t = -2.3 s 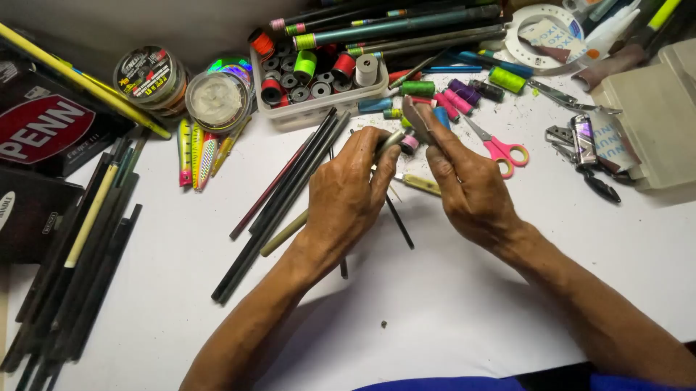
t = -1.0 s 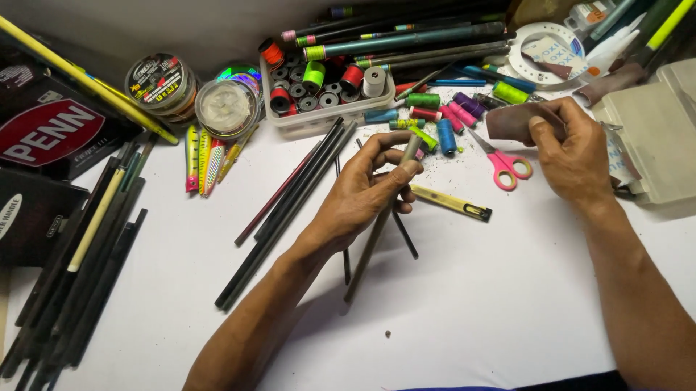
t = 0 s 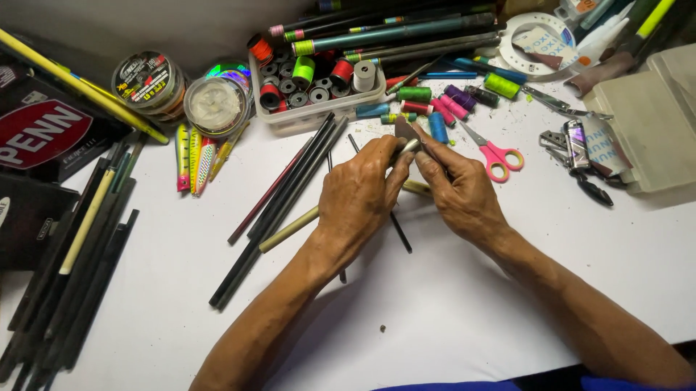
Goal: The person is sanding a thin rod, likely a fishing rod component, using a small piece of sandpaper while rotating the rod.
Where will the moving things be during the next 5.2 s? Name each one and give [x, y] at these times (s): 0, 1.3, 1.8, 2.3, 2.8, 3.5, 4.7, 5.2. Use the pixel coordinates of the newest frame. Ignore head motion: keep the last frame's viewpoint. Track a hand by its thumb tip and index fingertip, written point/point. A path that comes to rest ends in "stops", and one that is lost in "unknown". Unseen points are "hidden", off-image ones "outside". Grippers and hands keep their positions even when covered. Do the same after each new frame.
small brown sandpaper piece: [409, 135] [414, 134] [416, 133] [416, 133] [428, 136] [421, 134] [425, 137] [428, 141]
left hand: [410, 156]/[401, 150] [416, 160]/[410, 149] [417, 156]/[406, 147] [417, 157]/[409, 150] [420, 150]/[412, 147] [425, 161]/[418, 151] [418, 154]/[410, 147] [404, 148]/[398, 140]
right hand: [420, 154]/[409, 124] [426, 155]/[415, 126] [429, 156]/[417, 123] [433, 156]/[423, 123] [441, 153]/[427, 121] [436, 157]/[422, 127] [435, 160]/[420, 127] [451, 153]/[436, 122]

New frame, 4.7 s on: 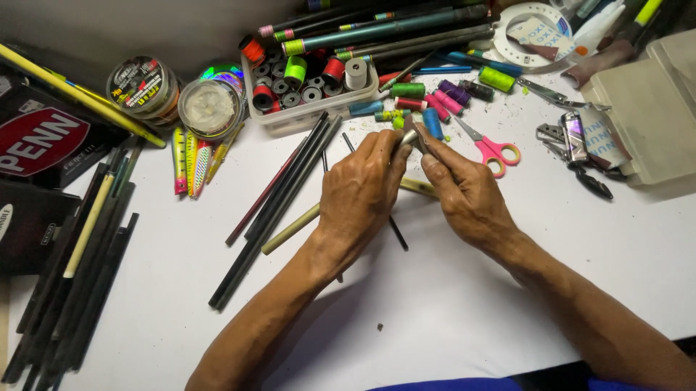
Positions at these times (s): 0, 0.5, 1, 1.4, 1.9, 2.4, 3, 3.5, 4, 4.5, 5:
pale yellow-green rod: [339, 192] [329, 187] [338, 191] [337, 189] [342, 190] [339, 185] [348, 179] [353, 124] [348, 114] [370, 141] [334, 175]
small brown sandpaper piece: [414, 131] [417, 135] [412, 132] [415, 133] [412, 132] [446, 114] [423, 132] [420, 163] [421, 160] [444, 155] [438, 130]
left hand: [407, 149]/[399, 142] [394, 143]/[387, 135] [411, 156]/[403, 145] [407, 151]/[398, 143] [408, 149]/[400, 142] [395, 138]/[395, 135] [395, 133]/[406, 135] [281, 75]/[295, 64] [264, 84]/[278, 80] [317, 91]/[227, 48] [403, 153]/[396, 142]
right hand: [424, 154]/[410, 121] [440, 147]/[425, 115] [425, 157]/[410, 122] [428, 152]/[408, 124] [424, 154]/[405, 118] [446, 137]/[424, 104] [445, 147]/[422, 117] [442, 151]/[402, 155] [432, 173]/[421, 145] [449, 145]/[435, 132] [448, 137]/[464, 91]

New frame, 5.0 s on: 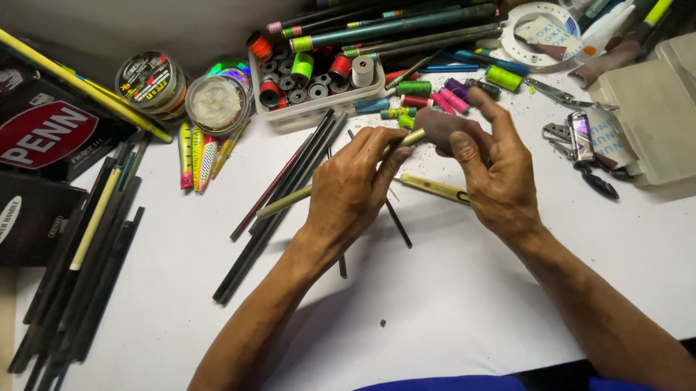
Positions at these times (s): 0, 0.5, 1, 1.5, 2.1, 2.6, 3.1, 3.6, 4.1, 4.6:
pale yellow-green rod: [340, 174] [341, 181] [339, 178] [341, 183] [335, 180] [340, 180] [339, 181] [341, 184] stops
small brown sandpaper piece: [444, 130] [418, 128] stops
right hand: [454, 137]/[471, 92] [431, 151]/[420, 119] [432, 148]/[418, 119] [430, 148]/[417, 118] [430, 150]/[416, 119] [434, 147]/[421, 114] [434, 146]/[419, 112] [435, 148]/[422, 116] [436, 154]/[422, 123] [434, 149]/[421, 117]

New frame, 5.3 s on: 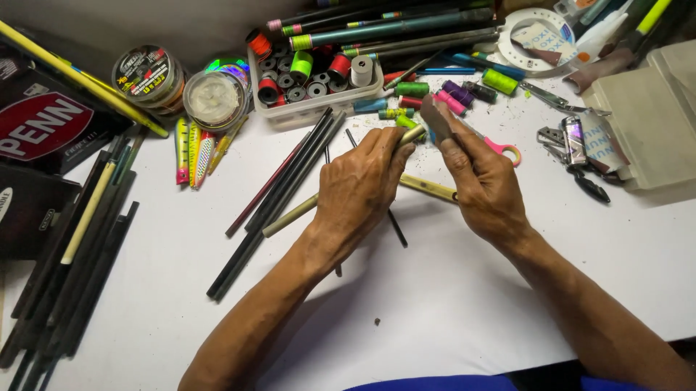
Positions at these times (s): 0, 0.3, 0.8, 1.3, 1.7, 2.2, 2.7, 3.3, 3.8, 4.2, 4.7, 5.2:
pale yellow-green rod: [344, 181] [344, 181] [345, 183] [348, 190] [346, 188] [347, 188] [352, 194] [347, 189] [338, 185] [344, 192] [345, 191] [336, 184]
small brown sandpaper piece: [435, 121] [424, 126] [424, 126] [421, 129] [423, 126] [420, 126] [419, 129] [413, 128] [415, 130] [417, 130] [416, 126] [412, 124]
left hand: [413, 149]/[403, 139] [415, 147]/[405, 139] [418, 151]/[409, 138] [416, 158]/[409, 146] [412, 149]/[406, 140] [415, 149]/[407, 139] [415, 156]/[406, 152] [418, 154]/[410, 150] [409, 152]/[401, 143] [414, 158]/[406, 152] [417, 157]/[408, 149] [406, 149]/[399, 143]
right hand: [446, 140]/[437, 103] [434, 154]/[423, 115] [434, 144]/[422, 109] [433, 147]/[422, 113] [437, 146]/[426, 111] [431, 145]/[420, 109] [430, 148]/[418, 114] [433, 151]/[419, 115] [430, 152]/[417, 122] [433, 148]/[420, 119] [433, 148]/[423, 115] [428, 146]/[415, 115]

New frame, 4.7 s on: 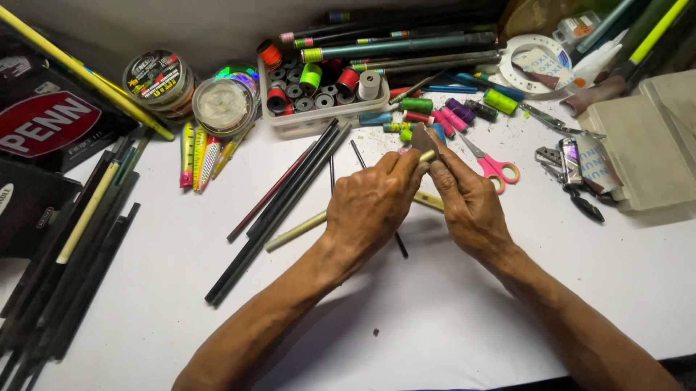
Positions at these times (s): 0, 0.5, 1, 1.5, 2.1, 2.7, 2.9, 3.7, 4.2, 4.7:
small brown sandpaper piece: [423, 141] [419, 139] [421, 135] [440, 130] [425, 139] [425, 140] [438, 135] [422, 144] [420, 145] [432, 140]
left hand: [422, 170]/[414, 162] [412, 162]/[405, 156] [424, 159]/[413, 163] [411, 146]/[403, 145] [429, 164]/[419, 160] [401, 153]/[395, 154] [409, 156]/[403, 153] [414, 162]/[408, 150] [421, 174]/[417, 165] [418, 158]/[410, 146]
right hand: [439, 163]/[429, 131] [434, 161]/[421, 130] [435, 154]/[421, 124] [452, 151]/[442, 116] [438, 164]/[426, 131] [437, 159]/[421, 126] [452, 150]/[437, 114] [432, 164]/[416, 132] [434, 161]/[420, 130] [443, 157]/[427, 121]

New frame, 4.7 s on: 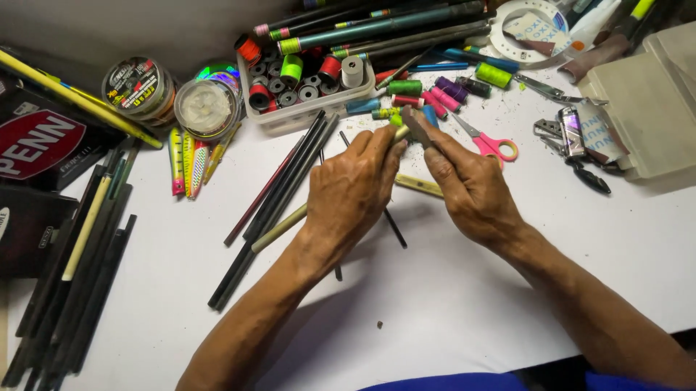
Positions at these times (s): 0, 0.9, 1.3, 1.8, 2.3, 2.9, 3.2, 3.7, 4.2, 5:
left hand: [403, 147]/[395, 135] [401, 148]/[393, 132] [401, 156]/[397, 143] [391, 143]/[385, 134] [407, 156]/[399, 147] [395, 143]/[391, 133] [395, 140]/[387, 141] [409, 154]/[396, 156] [406, 151]/[392, 152] [405, 148]/[391, 151]
right hand: [429, 145]/[409, 107] [417, 150]/[400, 118] [420, 153]/[402, 122] [422, 154]/[404, 124] [421, 157]/[406, 122] [420, 156]/[403, 123] [434, 144]/[419, 107] [419, 154]/[403, 119] stops

